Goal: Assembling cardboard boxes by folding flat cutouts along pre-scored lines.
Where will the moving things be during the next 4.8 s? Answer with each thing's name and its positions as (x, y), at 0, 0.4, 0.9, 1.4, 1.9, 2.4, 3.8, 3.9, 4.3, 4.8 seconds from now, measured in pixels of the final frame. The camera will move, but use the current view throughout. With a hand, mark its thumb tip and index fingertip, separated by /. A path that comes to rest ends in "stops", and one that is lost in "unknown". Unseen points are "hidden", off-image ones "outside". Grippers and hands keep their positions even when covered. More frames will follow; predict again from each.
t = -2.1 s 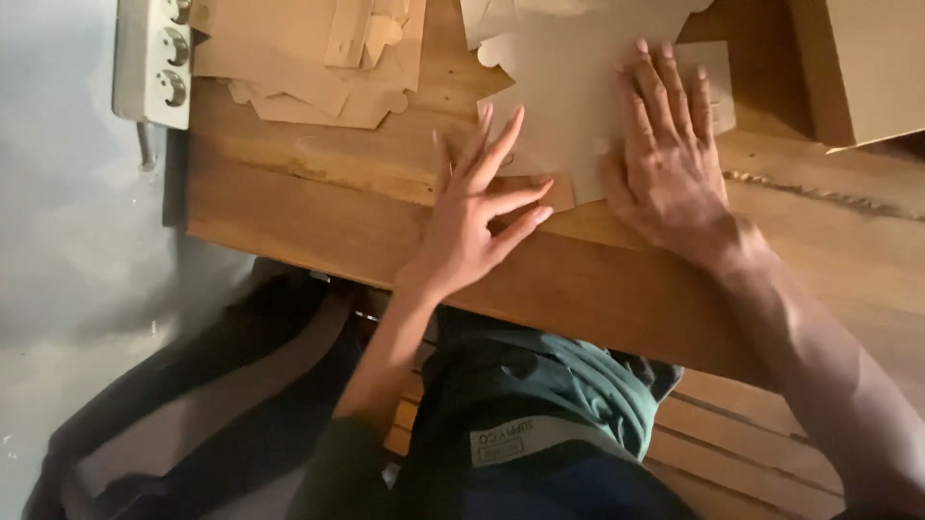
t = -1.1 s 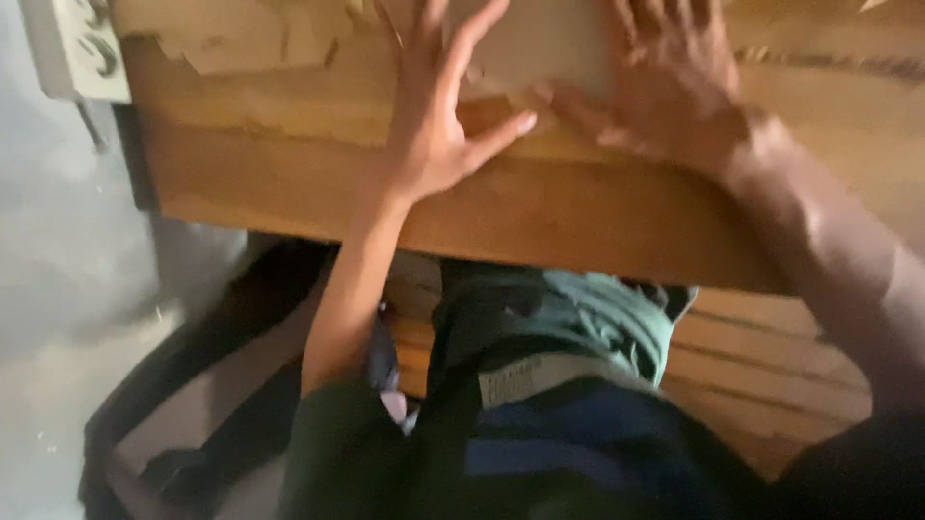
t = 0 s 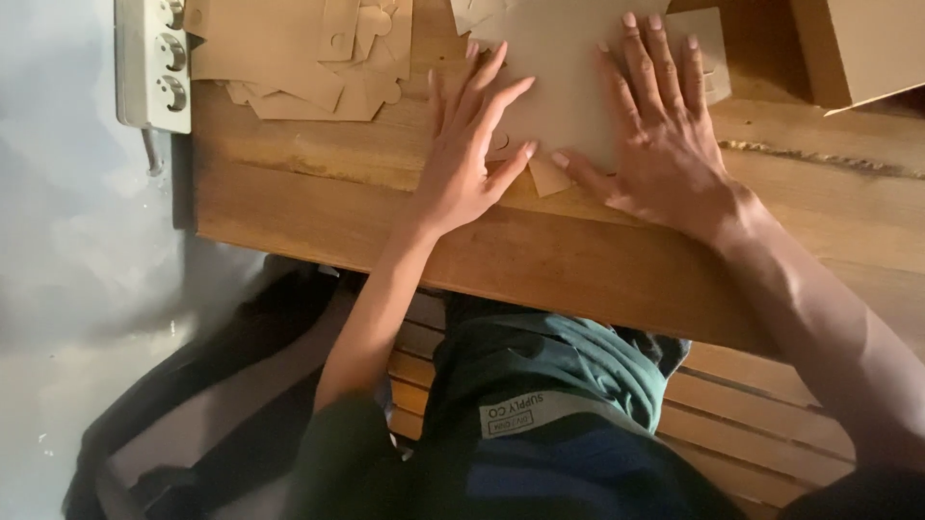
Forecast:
left hand: (535, 139)/(533, 83) (553, 176)/(541, 93) (549, 164)/(540, 92) (544, 156)/(536, 89) (554, 178)/(541, 91) (539, 142)/(534, 84) (551, 177)/(549, 124) (552, 191)/(558, 135) (532, 195)/(529, 191) (502, 159)/(476, 178)
right hand: (553, 154)/(599, 43) (554, 154)/(600, 41) (550, 157)/(601, 42) (551, 157)/(601, 40) (550, 158)/(601, 41) (551, 155)/(598, 43) (659, 131)/(614, 103) (694, 139)/(628, 121) (717, 116)/(680, 115) (681, 115)/(690, 107)

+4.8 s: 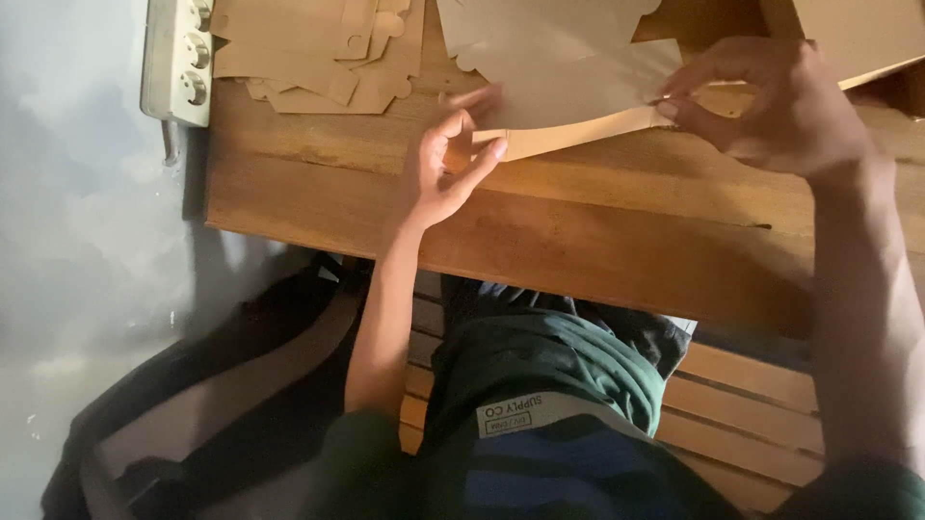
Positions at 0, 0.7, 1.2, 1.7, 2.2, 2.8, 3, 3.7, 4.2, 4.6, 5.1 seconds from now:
flat die-cut cardboard box blank with pale inner face: (556, 58) (549, 58) (542, 24) (539, 20) (540, 18) (536, 18) stops
left hand: (501, 144)/(477, 164) (557, 167)/(518, 141) (570, 123)/(596, 105) (573, 144)/(587, 123) (579, 143)/(599, 112) (576, 141)/(598, 122) stops
right hand: (663, 106)/(670, 99) (584, 129)/(626, 124) (612, 111)/(625, 75) (619, 116)/(618, 41) (610, 65)/(600, 22) (634, 119)/(636, 33) (630, 111)/(634, 31) (611, 89)/(625, 10) (624, 110)/(641, 33) (604, 69)/(618, 14) (615, 98)/(653, 10)

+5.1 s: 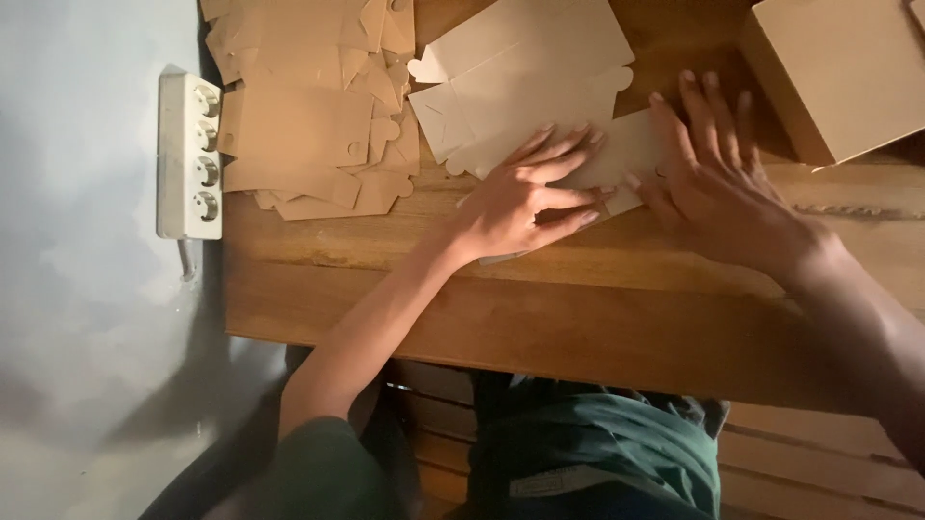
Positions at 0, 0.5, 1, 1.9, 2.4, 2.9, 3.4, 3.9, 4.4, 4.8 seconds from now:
left hand: (592, 217)/(609, 196) (595, 216)/(608, 196) (594, 216)/(610, 198) (595, 216)/(607, 199) (570, 225)/(585, 184) (534, 298)/(518, 239) (525, 280)/(528, 246) (515, 221)/(480, 184) (519, 240)/(482, 202) (517, 242)/(478, 204)
right hand: (628, 181)/(654, 91) (624, 174)/(657, 82) (611, 149)/(635, 68) (628, 177)/(639, 98) (623, 196)/(602, 136) (588, 241)/(562, 176) (585, 266)/(542, 223) stops

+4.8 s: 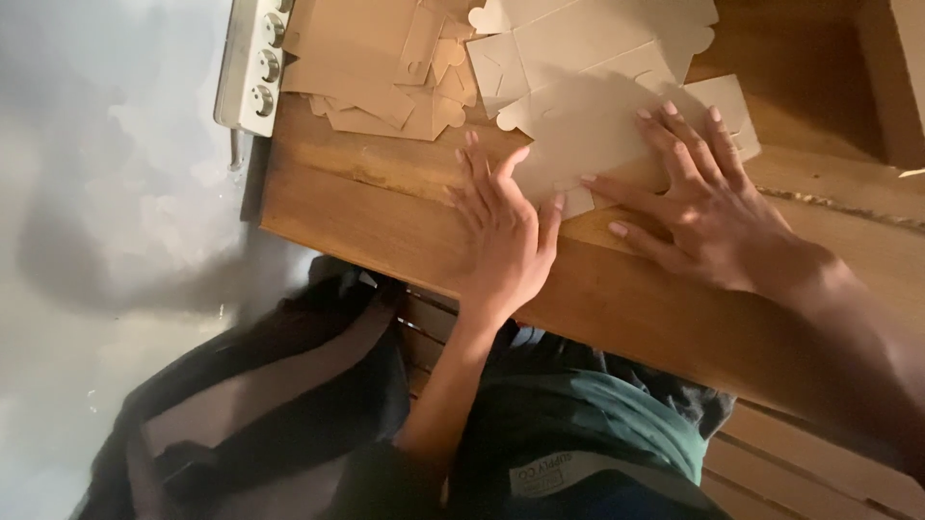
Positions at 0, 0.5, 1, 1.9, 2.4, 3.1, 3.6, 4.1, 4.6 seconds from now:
flat die-cut cardboard box blank with pale inner face: (607, 72) (607, 72) (606, 75) (605, 78) (606, 78) (606, 77) (604, 94) (586, 108) (588, 108)
left hand: (557, 196)/(527, 150) (560, 185)/(536, 142) (556, 203)/(531, 156) (554, 211)/(522, 165) (557, 176)/(519, 131) (560, 197)/(520, 154) (558, 244)/(574, 231) (569, 235)/(578, 195) (607, 262)/(598, 227)
right hand: (618, 233)/(585, 182) (619, 230)/(587, 181) (620, 230)/(587, 182) (620, 234)/(587, 182) (619, 231)/(585, 182) (621, 227)/(596, 178) (745, 154)/(725, 91) (713, 191)/(708, 143) (737, 141)/(759, 141)

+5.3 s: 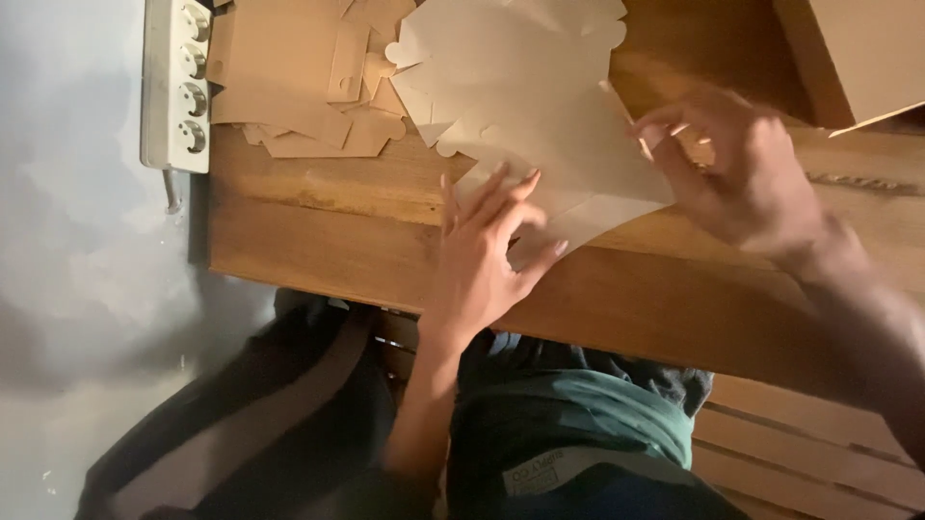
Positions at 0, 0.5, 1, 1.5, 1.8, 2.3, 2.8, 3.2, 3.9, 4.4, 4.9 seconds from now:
left hand: (567, 246)/(540, 238) (590, 237)/(611, 146) (600, 185)/(598, 154) (596, 193)/(595, 159) (595, 190)/(590, 163) (594, 191)/(588, 166) (594, 194)/(593, 165) (594, 197)/(601, 164) (595, 192)/(590, 166) stops
right hand: (651, 135)/(644, 134) (638, 233)/(649, 162) (649, 136)/(676, 76) (622, 128)/(682, 35) (599, 67)/outside (623, 127)/(696, 42) (639, 155)/(711, 70) (602, 101)/(676, 10) (629, 139)/(685, 57) (639, 153)/(688, 66) (603, 91)/(650, 6)

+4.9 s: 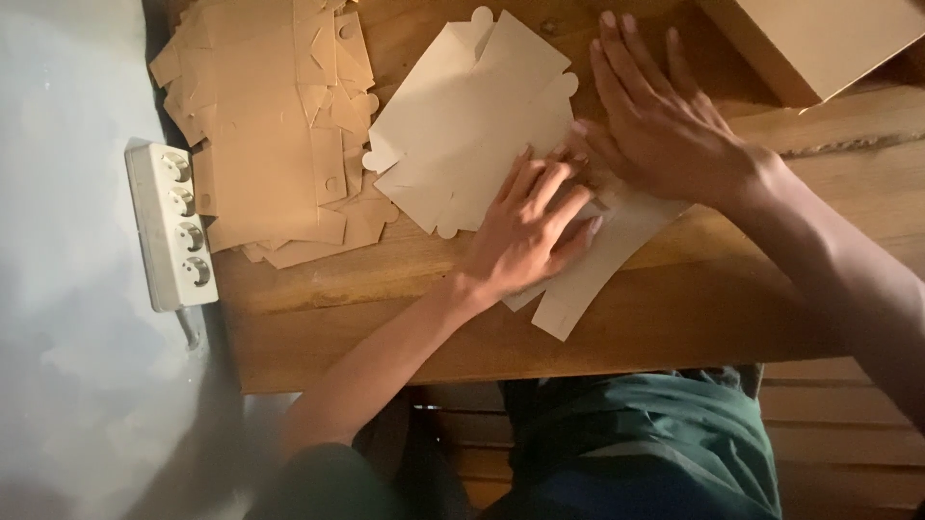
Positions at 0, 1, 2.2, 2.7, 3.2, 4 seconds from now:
left hand: (601, 222)/(588, 195) (598, 219)/(588, 195) (593, 216)/(587, 191) (546, 231)/(544, 211) (493, 311)/(470, 270) (496, 295)/(465, 265)
right hand: (576, 127)/(595, 42) (644, 184)/(667, 88) (636, 185)/(675, 78) (631, 168)/(648, 81) (582, 131)/(574, 59) (556, 221)/(529, 170)

